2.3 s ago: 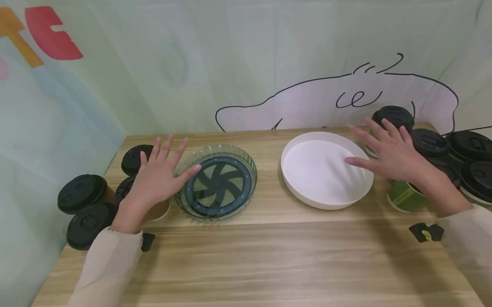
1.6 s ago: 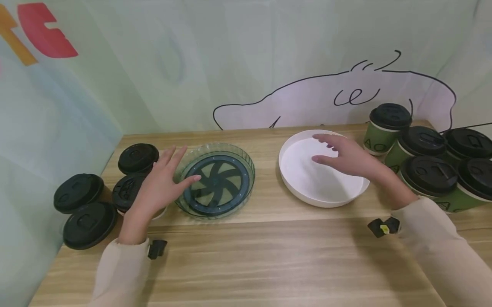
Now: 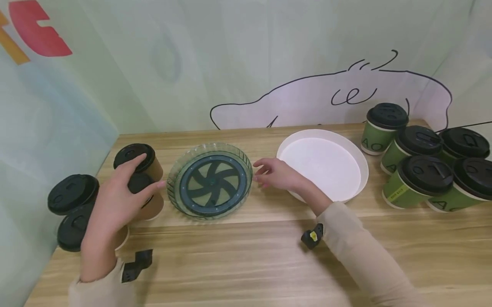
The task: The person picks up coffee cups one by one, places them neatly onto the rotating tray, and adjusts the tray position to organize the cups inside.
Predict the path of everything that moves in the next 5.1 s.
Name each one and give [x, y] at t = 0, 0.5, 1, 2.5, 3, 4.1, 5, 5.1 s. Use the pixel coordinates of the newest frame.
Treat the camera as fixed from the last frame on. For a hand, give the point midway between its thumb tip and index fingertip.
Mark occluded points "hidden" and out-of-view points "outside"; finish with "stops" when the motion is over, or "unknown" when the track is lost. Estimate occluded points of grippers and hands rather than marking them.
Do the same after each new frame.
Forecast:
brown coffee cup with black lid: [138, 196] [138, 196] [138, 196] [139, 188] [158, 164] hidden [178, 167] [177, 166]
left hand: [147, 167] [128, 177] unknown

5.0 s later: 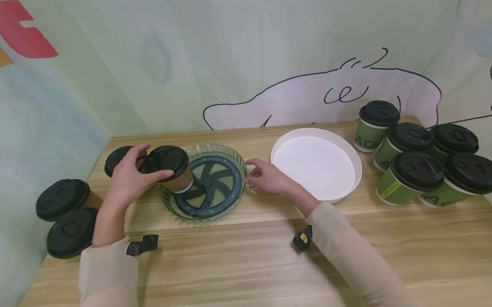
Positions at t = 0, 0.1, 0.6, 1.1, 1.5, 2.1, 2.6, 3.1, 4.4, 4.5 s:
brown coffee cup with black lid: [81, 234] [81, 234] [81, 234] [81, 234] [81, 234] [81, 234] [85, 233] [85, 233] [102, 222] [104, 222]
left hand: [152, 156] [149, 156] [129, 165] [101, 183] [73, 204] [65, 223] [65, 223] [69, 221] [84, 207] [86, 206]

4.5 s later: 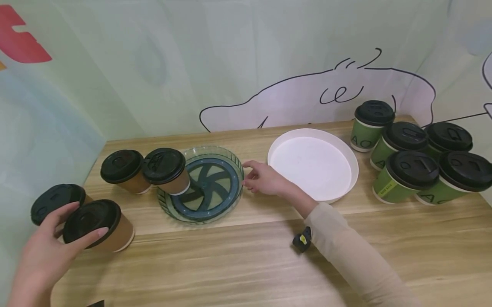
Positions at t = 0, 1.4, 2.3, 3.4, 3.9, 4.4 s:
brown coffee cup with black lid: [166, 171] [173, 161] [182, 154] [191, 149] stops
brown coffee cup with black lid: [99, 226] [115, 210] [132, 187] [157, 174] [163, 177] [163, 177]
left hand: [82, 210] [102, 195] [120, 169] [146, 158] [152, 162] [153, 162]

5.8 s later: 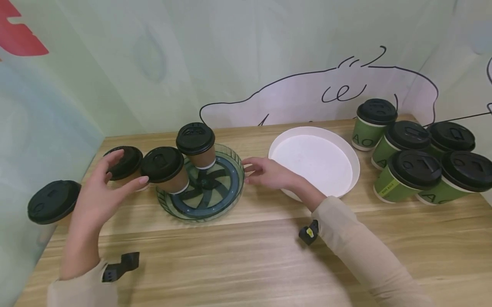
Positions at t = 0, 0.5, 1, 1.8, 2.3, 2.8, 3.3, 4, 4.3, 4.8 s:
brown coffee cup with black lid: [197, 145] [201, 145] [206, 146] [210, 146] [213, 147] [214, 148] stops
brown coffee cup with black lid: [166, 170] [167, 166] [170, 162] [172, 158] [175, 156] [175, 155] [179, 153] stops
brown coffee cup with black lid: [63, 205] [63, 205] [63, 205] [63, 205] [63, 205] [63, 205] [63, 205] [66, 206] [70, 207] [80, 202]
left hand: [127, 162] [100, 166] [77, 173] [41, 185] [35, 189] [32, 193] [37, 196] [39, 197] [43, 196] [53, 189]

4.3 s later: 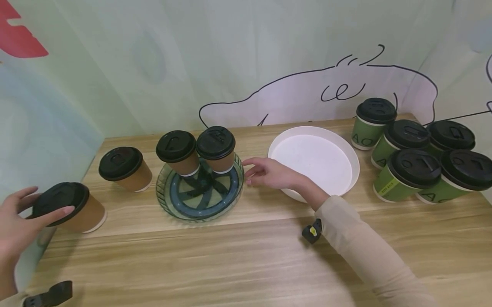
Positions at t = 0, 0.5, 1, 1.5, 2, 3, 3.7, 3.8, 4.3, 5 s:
brown coffee cup with black lid: [70, 207] [79, 203] [91, 196] [102, 190] [119, 186] [140, 179] [155, 179] [157, 180] [163, 184] [166, 186]
left hand: [44, 196] [53, 189] [68, 184] [81, 176] [100, 171] [122, 166] [137, 169] [139, 170] [145, 172] [149, 173]

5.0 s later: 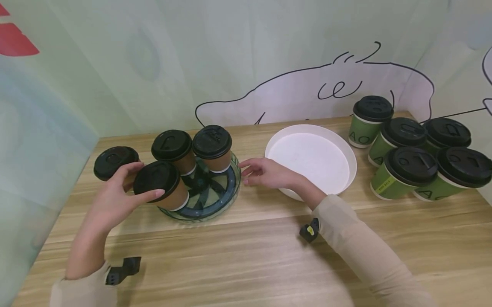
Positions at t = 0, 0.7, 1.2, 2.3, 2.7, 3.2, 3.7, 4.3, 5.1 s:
brown coffee cup with black lid: [213, 148] [213, 148] [214, 150] [219, 154] [219, 155] [220, 156] [221, 159] stops
brown coffee cup with black lid: [174, 152] [174, 152] [176, 151] [183, 148] [184, 147] [186, 147] [189, 146] stops
brown coffee cup with black lid: [161, 186] [162, 186] [163, 185] [160, 179] [160, 178] [160, 175] [160, 173] stops
left hand: [144, 173] [144, 173] [131, 169] [99, 163] [97, 161] [101, 159] stops

